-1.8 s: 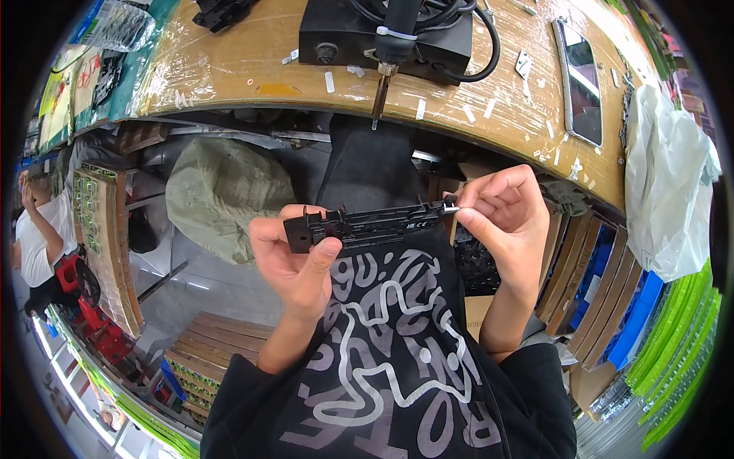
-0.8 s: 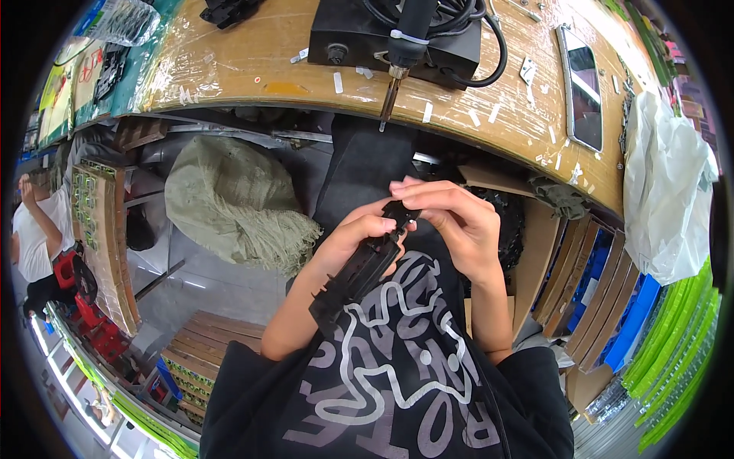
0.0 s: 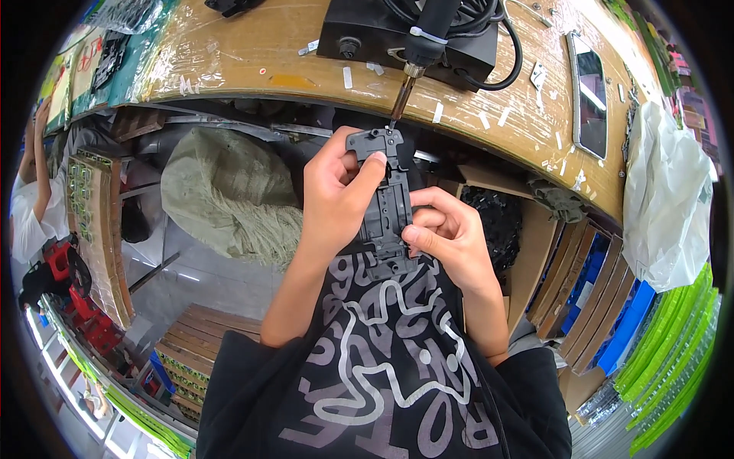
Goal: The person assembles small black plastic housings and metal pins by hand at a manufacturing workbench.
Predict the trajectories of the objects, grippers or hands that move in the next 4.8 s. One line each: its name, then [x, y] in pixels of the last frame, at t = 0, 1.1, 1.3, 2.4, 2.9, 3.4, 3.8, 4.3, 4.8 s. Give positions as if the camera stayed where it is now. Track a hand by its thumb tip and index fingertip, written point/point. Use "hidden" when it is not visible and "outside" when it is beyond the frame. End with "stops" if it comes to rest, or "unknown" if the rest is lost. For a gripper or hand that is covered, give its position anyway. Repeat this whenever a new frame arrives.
left hand: [381, 154]/[379, 147] [382, 153]/[382, 141] [380, 148]/[381, 137] [380, 145]/[380, 131] [380, 144]/[380, 130] [379, 146]/[379, 137] [382, 149]/[379, 140] [237, 62]/[220, 54] outside
right hand: [405, 233]/[406, 205] [405, 226]/[401, 201] [404, 222]/[399, 199] [404, 220]/[400, 197] [406, 219]/[401, 192] [404, 216]/[400, 193] [405, 225]/[403, 198] [499, 218]/[506, 219] [585, 225]/[581, 216]

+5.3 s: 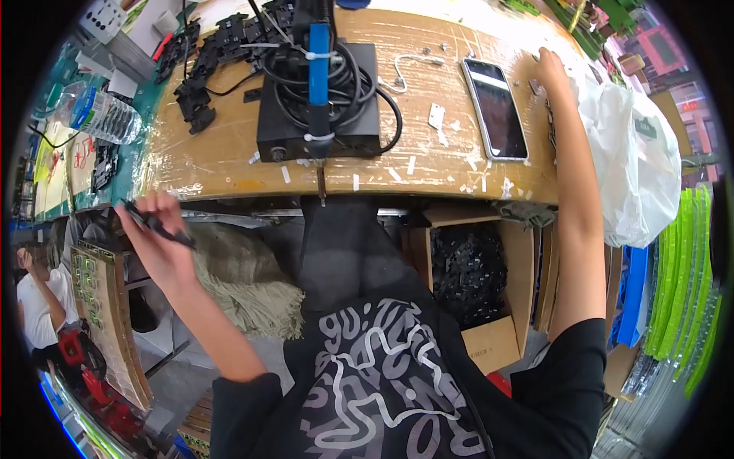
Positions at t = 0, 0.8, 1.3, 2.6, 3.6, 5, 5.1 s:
black plastic housing: [158, 225] [326, 297] [367, 277] [329, 311] [330, 260] stops
left hand: [123, 206]/[142, 210] [349, 276]/[326, 263] [391, 281]/[377, 264] [350, 272]/[366, 274] [323, 220]/[323, 213] [319, 216]/[318, 206] [319, 216]/[318, 206]
right hand: [537, 65]/[539, 62] [547, 83]/[548, 72] [397, 262]/[394, 254] [369, 269]/[361, 265] [356, 281]/[351, 254] [351, 273]/[347, 248] [351, 273]/[347, 248]

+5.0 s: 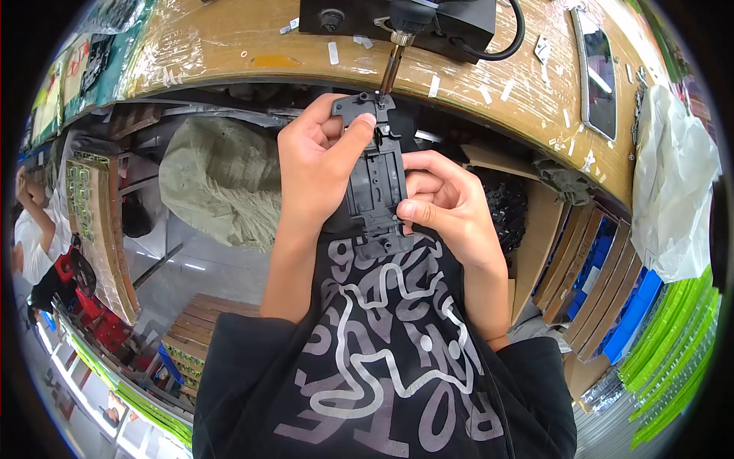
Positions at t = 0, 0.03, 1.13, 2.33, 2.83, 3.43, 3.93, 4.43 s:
black plastic housing: hidden hidden hidden outside [142, 95] [312, 216] [378, 245] [412, 244]
left hand: [368, 118]/[369, 106] [368, 118]/[369, 106] [369, 124]/[369, 112] outside [79, 116]/[87, 97] [277, 170]/[299, 143] [386, 209]/[385, 187] [434, 220]/[432, 193]

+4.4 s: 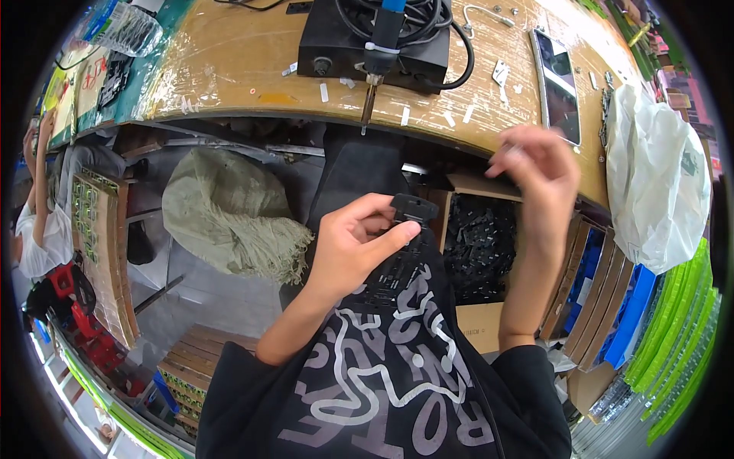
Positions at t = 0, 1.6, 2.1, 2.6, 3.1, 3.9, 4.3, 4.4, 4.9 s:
black plastic housing: [396, 252] [412, 233] [366, 280] [367, 210] [368, 199] stops
small metal pin: [508, 147] [428, 217] hidden hidden hidden hidden hidden hidden hidden
left hand: [413, 229]/[411, 208] [424, 248]/[416, 227] [392, 251]/[410, 242] [359, 173]/[363, 167] [364, 158]/[362, 154] [358, 156]/[367, 151] [361, 156]/[365, 153] [364, 157]/[359, 155] [361, 153]/[365, 150]
right hand: [511, 154]/[517, 140] [422, 225]/[433, 210] [412, 265]/[416, 243] [388, 213]/[382, 182] [379, 222]/[378, 194] [384, 224]/[378, 190] [382, 223]/[376, 190] [380, 223]/[374, 191] [383, 219]/[377, 184]

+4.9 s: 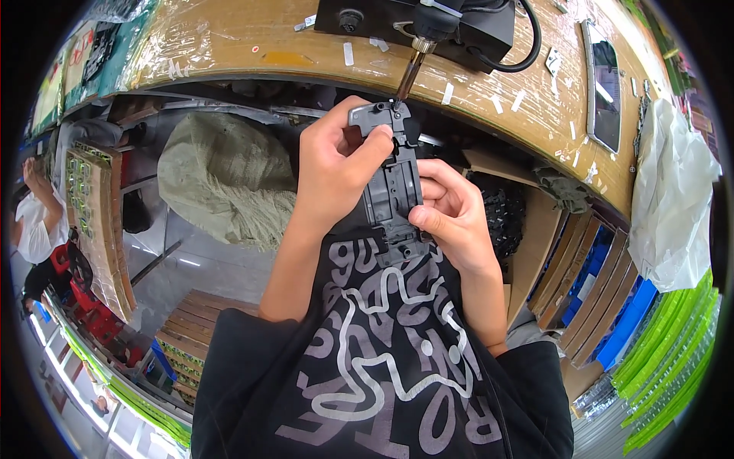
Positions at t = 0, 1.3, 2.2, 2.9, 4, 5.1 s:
black plastic housing: hidden hidden hidden hidden [192, 46] [379, 179]
left hand: [385, 130]/[389, 126] [376, 123]/[383, 117] [388, 128]/[383, 123] outside [187, 50]/[195, 19] [412, 204]/[384, 133]
right hand: [407, 211]/[401, 167] [401, 209]/[397, 165] [407, 210]/[400, 169] [516, 215]/[518, 217] [639, 75]/[637, 74] [501, 204]/[511, 189]

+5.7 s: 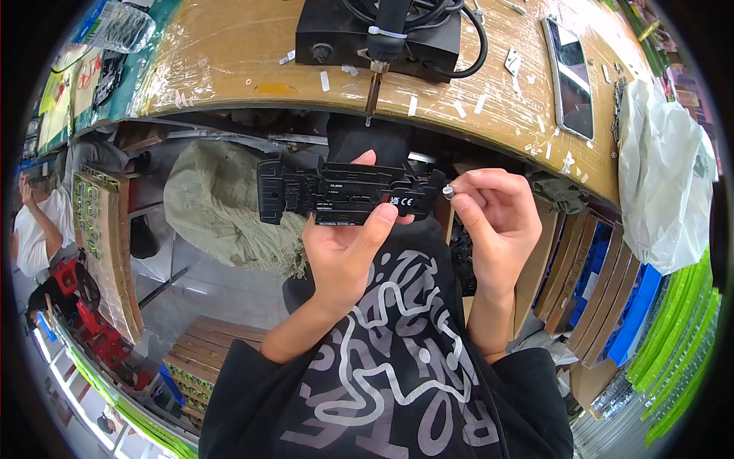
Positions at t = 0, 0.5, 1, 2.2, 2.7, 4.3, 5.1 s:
black plastic housing: [350, 192] [349, 211] [348, 217] [360, 253] [364, 201] [367, 199] [364, 192]
small metal pin: [448, 190] [438, 203] [437, 206] hidden hidden hidden hidden
left hand: [387, 210]/[368, 156] [394, 226]/[378, 174] [389, 229]/[377, 182] [376, 202]/[385, 194] [357, 151]/[355, 140] [359, 144]/[359, 131] [358, 138]/[358, 128]
right hand: [456, 204]/[473, 176] [447, 204]/[476, 172] [446, 205]/[477, 174] [403, 204]/[399, 195] [385, 235]/[385, 198] [391, 222]/[387, 191] unknown

